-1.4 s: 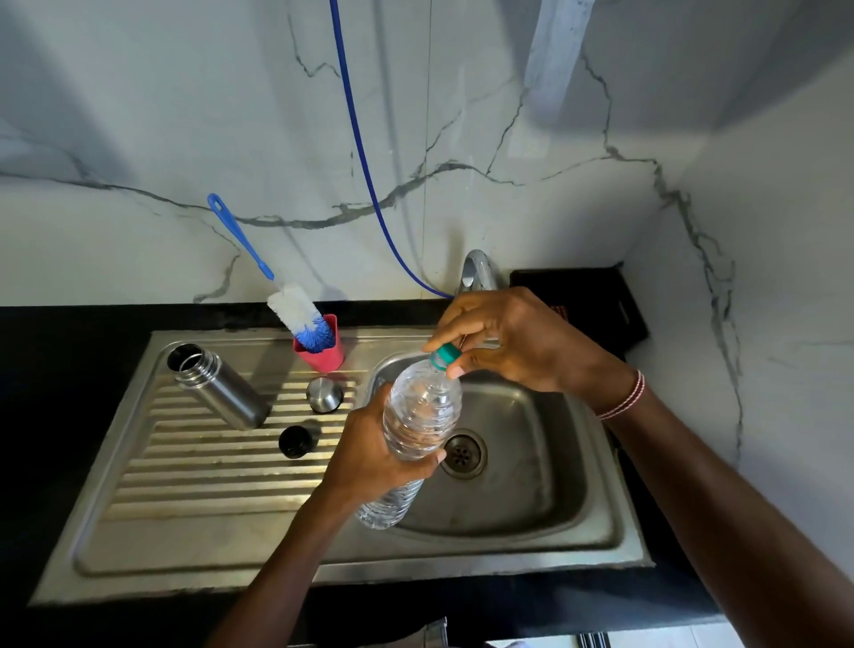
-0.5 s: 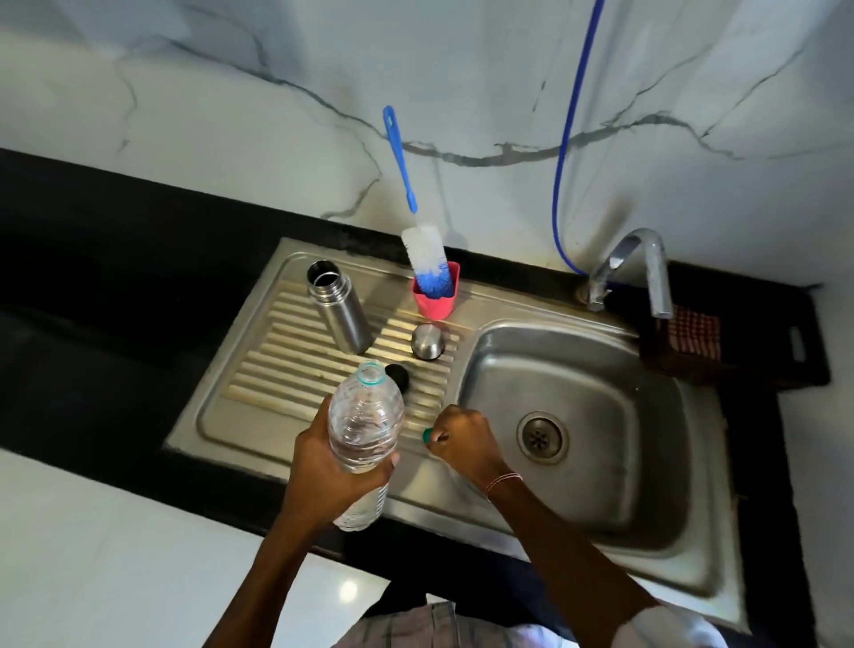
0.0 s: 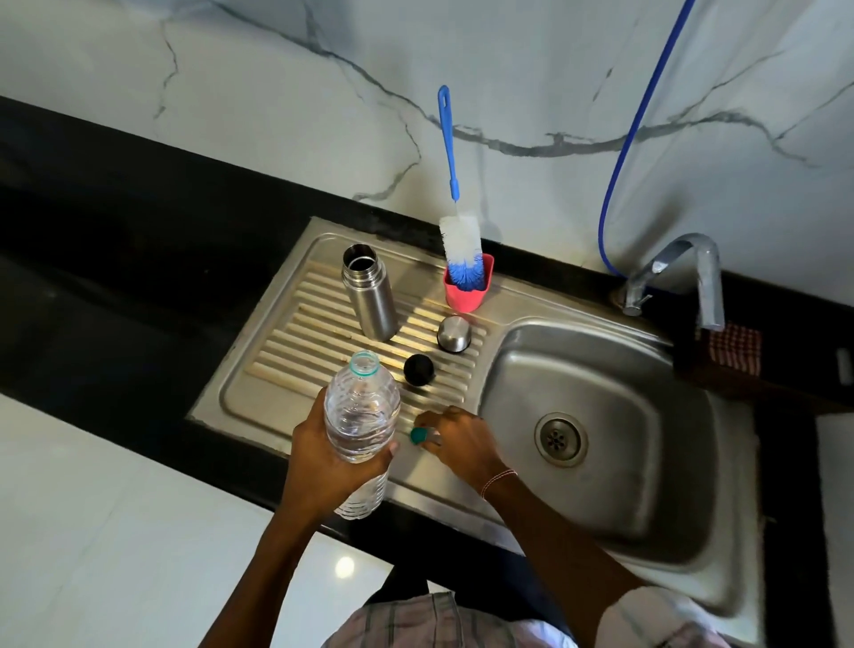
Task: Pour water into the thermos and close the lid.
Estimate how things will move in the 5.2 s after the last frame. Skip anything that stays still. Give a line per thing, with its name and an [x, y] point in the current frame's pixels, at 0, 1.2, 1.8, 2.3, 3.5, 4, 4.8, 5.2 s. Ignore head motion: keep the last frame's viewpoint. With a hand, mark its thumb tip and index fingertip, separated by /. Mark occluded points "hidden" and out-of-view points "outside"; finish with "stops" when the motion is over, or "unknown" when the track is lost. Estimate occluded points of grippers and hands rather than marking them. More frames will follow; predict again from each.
clear plastic water bottle: [362, 430] [537, 401] [581, 414] [580, 414] [737, 496] [764, 526] [777, 532] [784, 539]
steel thermos: [371, 295] [371, 295] [371, 295] [371, 292] [584, 405] [586, 419] [581, 423] [576, 426]
left hand: [396, 445]/[361, 386] [548, 444]/[516, 329] [443, 340]/[399, 300] [398, 287]/[356, 263] [623, 441]/[611, 376] [623, 458]/[616, 391] [613, 462]/[610, 398] [608, 467]/[603, 402]
right hand: [421, 434]/[417, 416] [497, 425]/[526, 370] [532, 413]/[608, 349] [536, 413]/[602, 352] [663, 491]/[710, 404] [673, 516]/[697, 424] [681, 524]/[698, 415] [684, 532]/[693, 420]

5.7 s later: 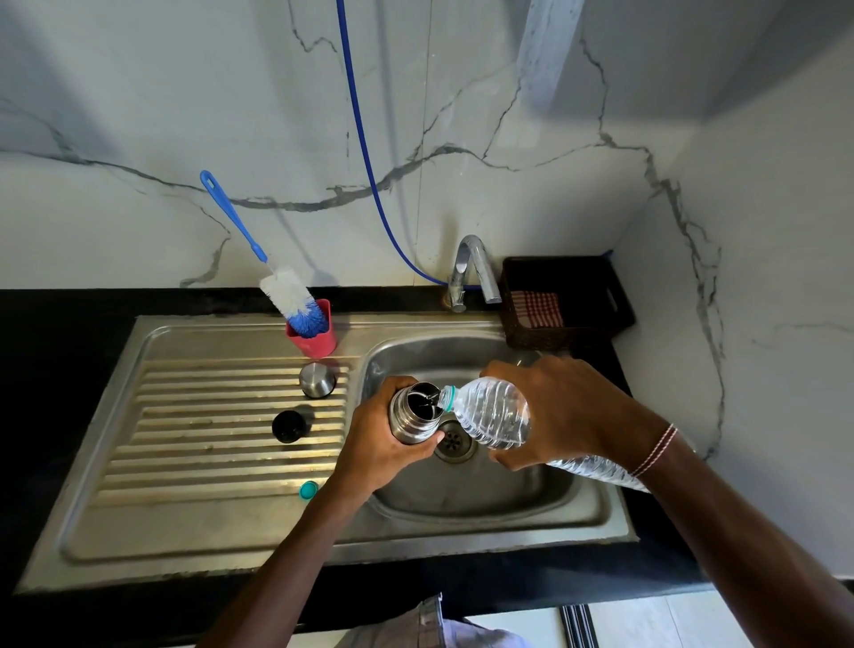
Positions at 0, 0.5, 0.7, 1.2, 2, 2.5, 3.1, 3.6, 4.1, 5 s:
clear plastic water bottle: [550, 433] [551, 430] [553, 427] [554, 421] [554, 419] [553, 418] [555, 416] [551, 415] [551, 414] [558, 411]
right hand: [488, 460]/[477, 372] [488, 458]/[475, 375] [489, 456]/[477, 372] [492, 454]/[478, 372] [489, 447]/[478, 369] [488, 448]/[476, 367] [490, 448]/[478, 367] [487, 445]/[473, 364] stops

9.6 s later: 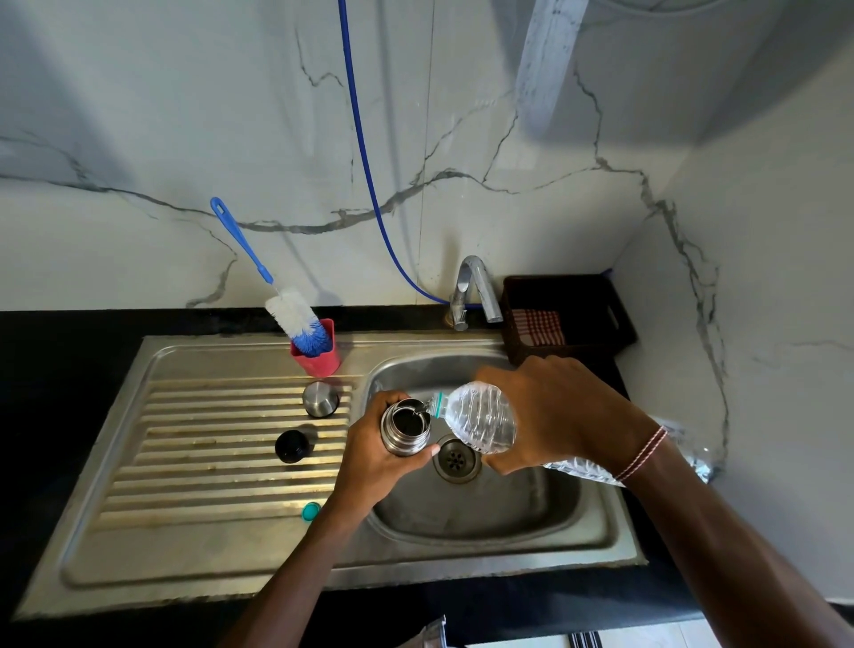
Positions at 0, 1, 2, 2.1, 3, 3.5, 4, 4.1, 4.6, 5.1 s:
clear plastic water bottle: [555, 430] [555, 430] [557, 435] [557, 435] [517, 450] [502, 460] [466, 457] [455, 453] [396, 431] [363, 414]
steel thermos: [404, 429] [405, 433] [408, 436] [408, 436] [410, 437] [407, 437] [384, 438] [372, 437] [290, 416] [202, 392]
left hand: [438, 449]/[410, 405] [441, 451]/[412, 407] [443, 454]/[414, 409] [444, 454]/[415, 409] [447, 454]/[418, 406] [445, 452]/[414, 403] [426, 447]/[389, 401] [415, 445]/[380, 399] [347, 420]/[304, 379] [257, 385]/[208, 364]
right hand: [480, 464]/[467, 378] [479, 465]/[465, 375] [479, 470]/[465, 380] [481, 471]/[466, 381] [466, 474]/[462, 390] [450, 468]/[466, 388] [414, 457]/[445, 386] [406, 454]/[438, 382] [351, 434]/[388, 366] [320, 418]/[356, 353]

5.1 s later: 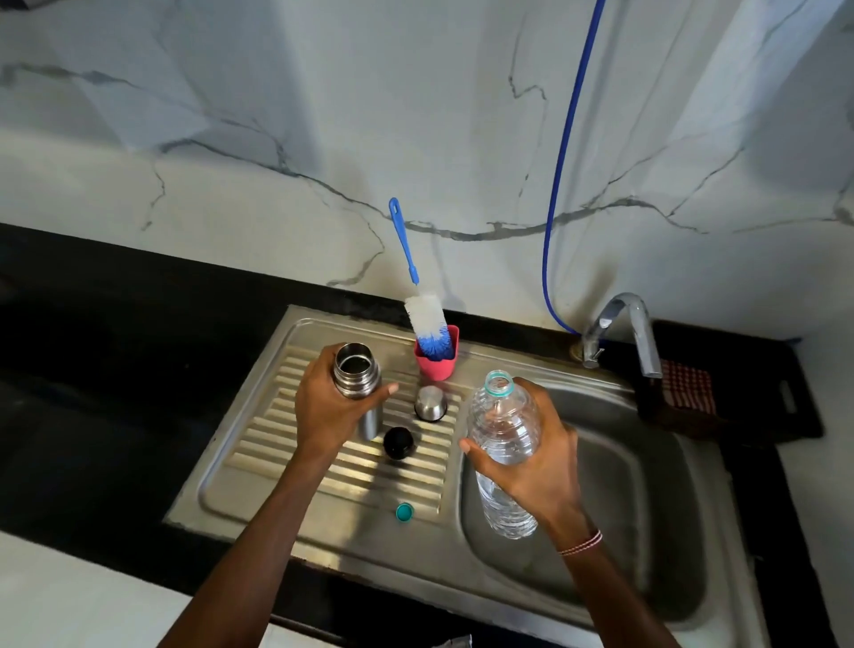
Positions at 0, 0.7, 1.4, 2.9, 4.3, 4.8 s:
clear plastic water bottle: [506, 452] [492, 448] [485, 453] [518, 525] [518, 521] [524, 526]
teal bottle cap: [404, 512] [404, 512] [404, 512] [450, 453] [483, 437] [487, 438]
steel thermos: [360, 389] [341, 409] stops
left hand: [398, 387]/[356, 354] [376, 407]/[334, 377] [376, 404]/[334, 372] [450, 449]/[456, 440] [485, 450]/[472, 435] [474, 432]/[485, 410]
right hand: [463, 444]/[506, 383] [450, 441]/[493, 381] [444, 447]/[489, 387] [471, 520]/[513, 448] [464, 505]/[508, 436] [468, 512]/[508, 434]

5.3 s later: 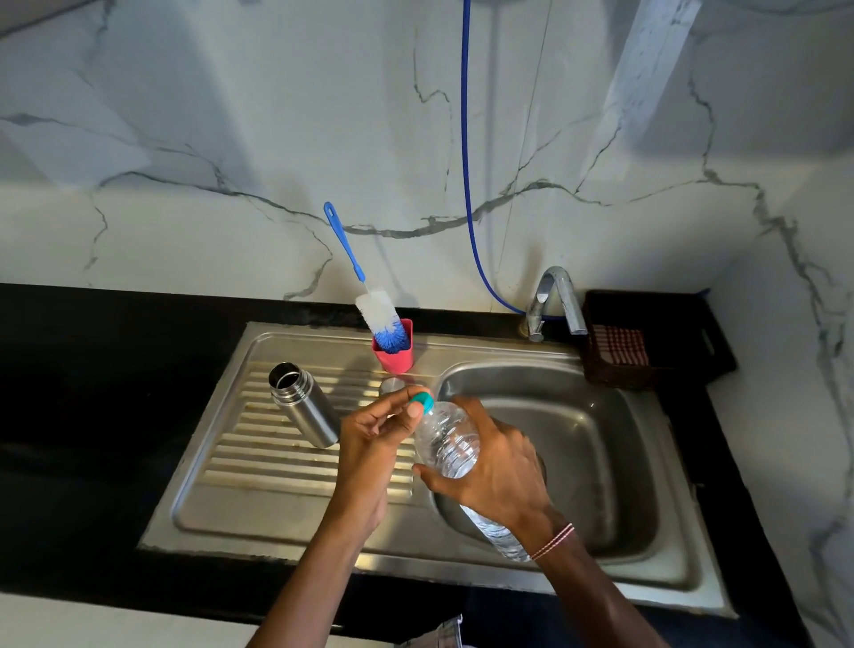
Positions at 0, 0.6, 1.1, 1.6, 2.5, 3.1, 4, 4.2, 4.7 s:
clear plastic water bottle: [468, 474] [475, 482] [455, 442] [375, 346] [303, 323] stops
teal bottle cap: [422, 402] [424, 412] [423, 367] [338, 271] [287, 279] stops
black thermos stopper: [365, 433] [365, 433] [365, 433] [365, 433] [365, 433] [365, 433] [365, 433] [363, 431] [384, 393]
left hand: [421, 407]/[424, 390] [424, 414]/[436, 396] [357, 490]/[327, 465] [337, 484]/[293, 451] [323, 463]/[285, 440] [326, 467]/[287, 442] [329, 432]/[290, 406] [332, 414]/[295, 393] [345, 422]/[309, 395]
right hand: [416, 470]/[449, 401] [426, 488]/[438, 414] [407, 437]/[437, 374] [321, 335]/[359, 282] [270, 324]/[296, 283] [273, 327]/[305, 280] [353, 449]/[354, 413] [354, 449]/[354, 421] [367, 404]/[378, 378]

